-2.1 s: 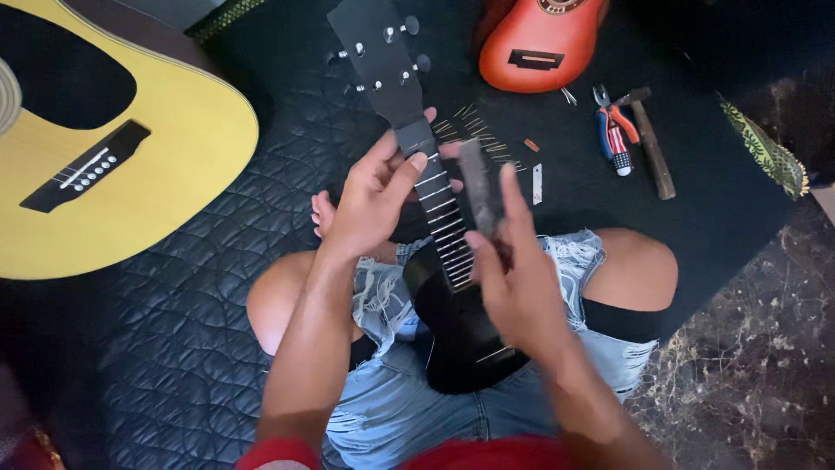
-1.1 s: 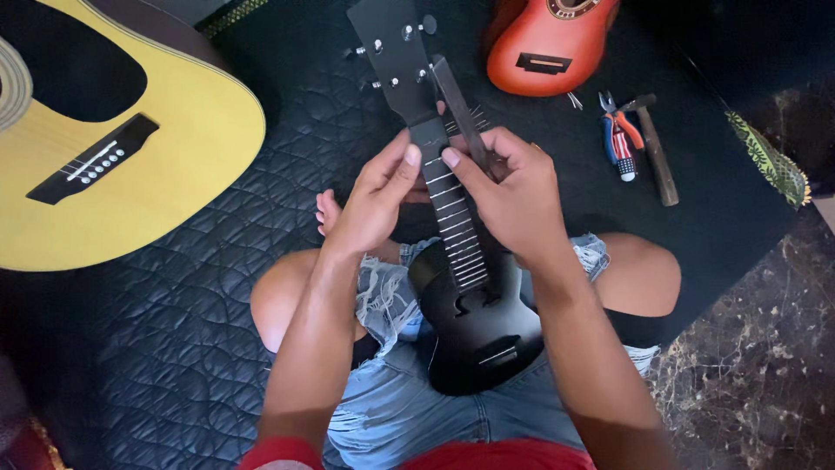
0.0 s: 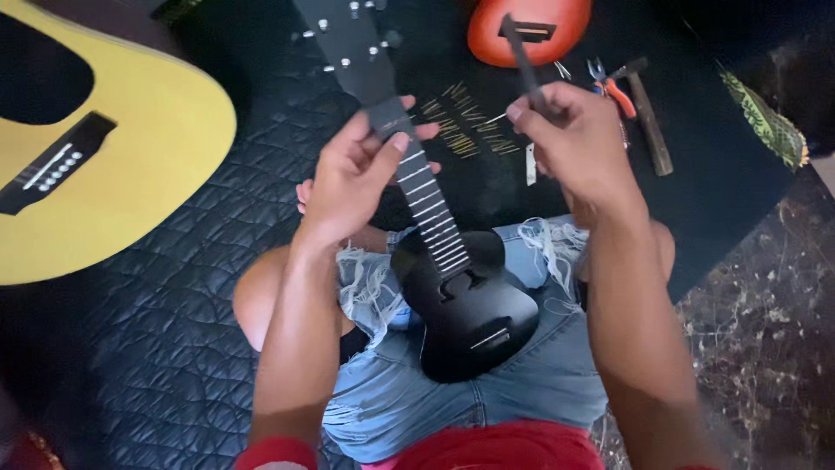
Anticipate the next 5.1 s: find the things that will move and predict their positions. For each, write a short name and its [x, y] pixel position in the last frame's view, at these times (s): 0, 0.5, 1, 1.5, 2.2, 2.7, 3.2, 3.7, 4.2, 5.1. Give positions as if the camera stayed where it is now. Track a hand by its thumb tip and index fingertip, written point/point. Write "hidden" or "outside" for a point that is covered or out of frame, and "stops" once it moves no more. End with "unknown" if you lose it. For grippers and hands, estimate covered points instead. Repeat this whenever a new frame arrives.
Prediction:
black ukulele: [437, 228] [434, 221] [422, 215] [423, 214] [426, 213] [430, 220] stops
wooden-handled chisel: [551, 125] [512, 167] [445, 136] [444, 138] [481, 146] [483, 250] [471, 254] [463, 253] stops
silver fret wire: [496, 119] [438, 121] [407, 122] [408, 124] [407, 109] hidden hidden hidden hidden hidden
left hand: [403, 141]/[412, 102] [394, 131]/[399, 109] [388, 128]/[388, 113] [386, 128]/[388, 115] [385, 134]/[389, 105] [384, 140]/[397, 91] [399, 151]/[398, 90] [406, 147]/[403, 96] [408, 146]/[406, 98] [410, 148]/[410, 99]
right hand: [515, 113]/[510, 117] [479, 140]/[483, 146] [415, 116]/[418, 124] [418, 119]/[420, 127] [461, 129]/[473, 85] [461, 236]/[458, 179] [451, 237]/[440, 186] [446, 235]/[436, 187] [438, 231]/[430, 181] [437, 242]/[427, 189]

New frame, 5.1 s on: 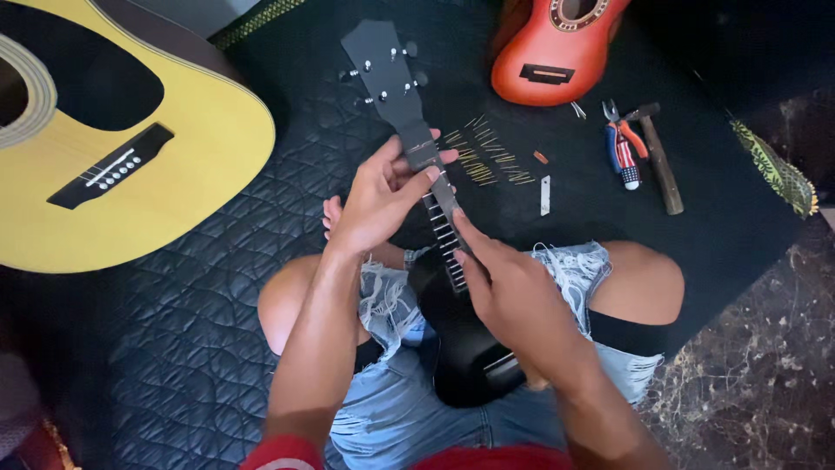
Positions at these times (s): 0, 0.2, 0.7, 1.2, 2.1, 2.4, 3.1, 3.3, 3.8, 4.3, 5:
right hand: [459, 258]/[453, 209] [462, 261]/[455, 213] [459, 260]/[452, 216] [466, 266]/[459, 220] [467, 266]/[463, 219] [464, 269]/[460, 223] stops

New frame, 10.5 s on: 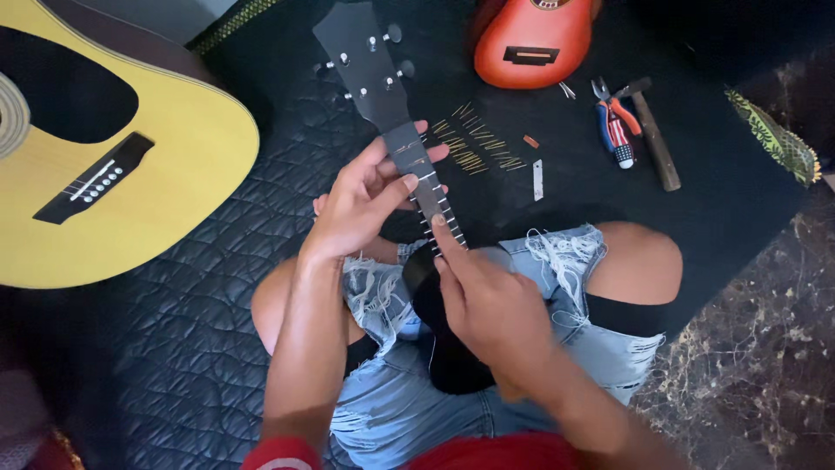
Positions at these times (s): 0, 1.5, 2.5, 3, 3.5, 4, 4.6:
wooden-handled chisel: [465, 279] [463, 278] [458, 275] [462, 279] [455, 277] [478, 273] [490, 265]
right hand: [443, 266]/[433, 220] [441, 264]/[430, 221] [436, 264]/[427, 220] [440, 265]/[431, 224] [432, 263]/[423, 219] [457, 263]/[452, 209] [475, 260]/[478, 205]

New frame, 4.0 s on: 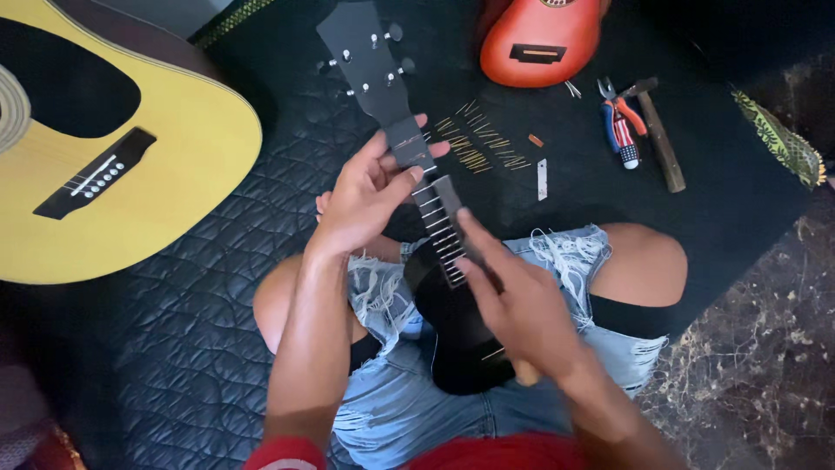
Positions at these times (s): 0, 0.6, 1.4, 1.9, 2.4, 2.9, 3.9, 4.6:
wooden-handled chisel: [484, 274] [496, 266] [481, 217] [531, 168] [464, 163] [459, 165] [545, 260] [589, 266]
silver fret wire: [429, 170] [429, 170] [432, 183] [488, 136] [435, 146] [423, 144] hidden hidden
left hand: [423, 173]/[426, 114] [429, 175]/[428, 115] [430, 173]/[424, 109] [418, 169]/[414, 111] [401, 164]/[403, 140] [404, 165]/[406, 141] [414, 169]/[411, 103] [433, 179]/[417, 102]
right hand: [463, 263]/[459, 209] [481, 261]/[484, 205] [436, 192]/[449, 187] [501, 138]/[496, 138] [440, 144]/[440, 146] [434, 143]/[438, 147] [559, 275]/[533, 212] [573, 251]/[574, 208]

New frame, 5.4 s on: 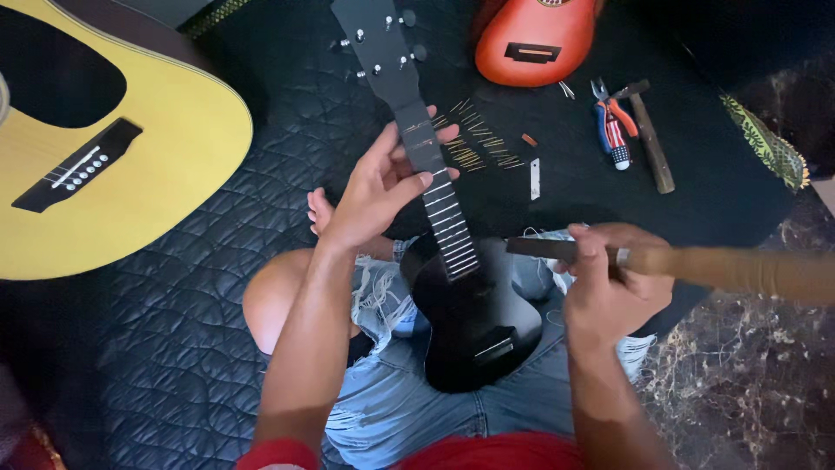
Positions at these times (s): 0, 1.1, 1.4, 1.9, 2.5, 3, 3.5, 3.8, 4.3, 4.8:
wooden-handled chisel: [621, 258] [510, 282] [508, 284] [509, 287] [505, 295] [498, 295] [494, 297] [507, 301] stops
right hand: [585, 229]/[584, 241] [480, 261]/[490, 237] [485, 271]/[489, 240] [490, 272]/[490, 239] [484, 278]/[482, 248] [477, 284]/[477, 251] [471, 284]/[474, 251] [479, 286]/[481, 252] stops

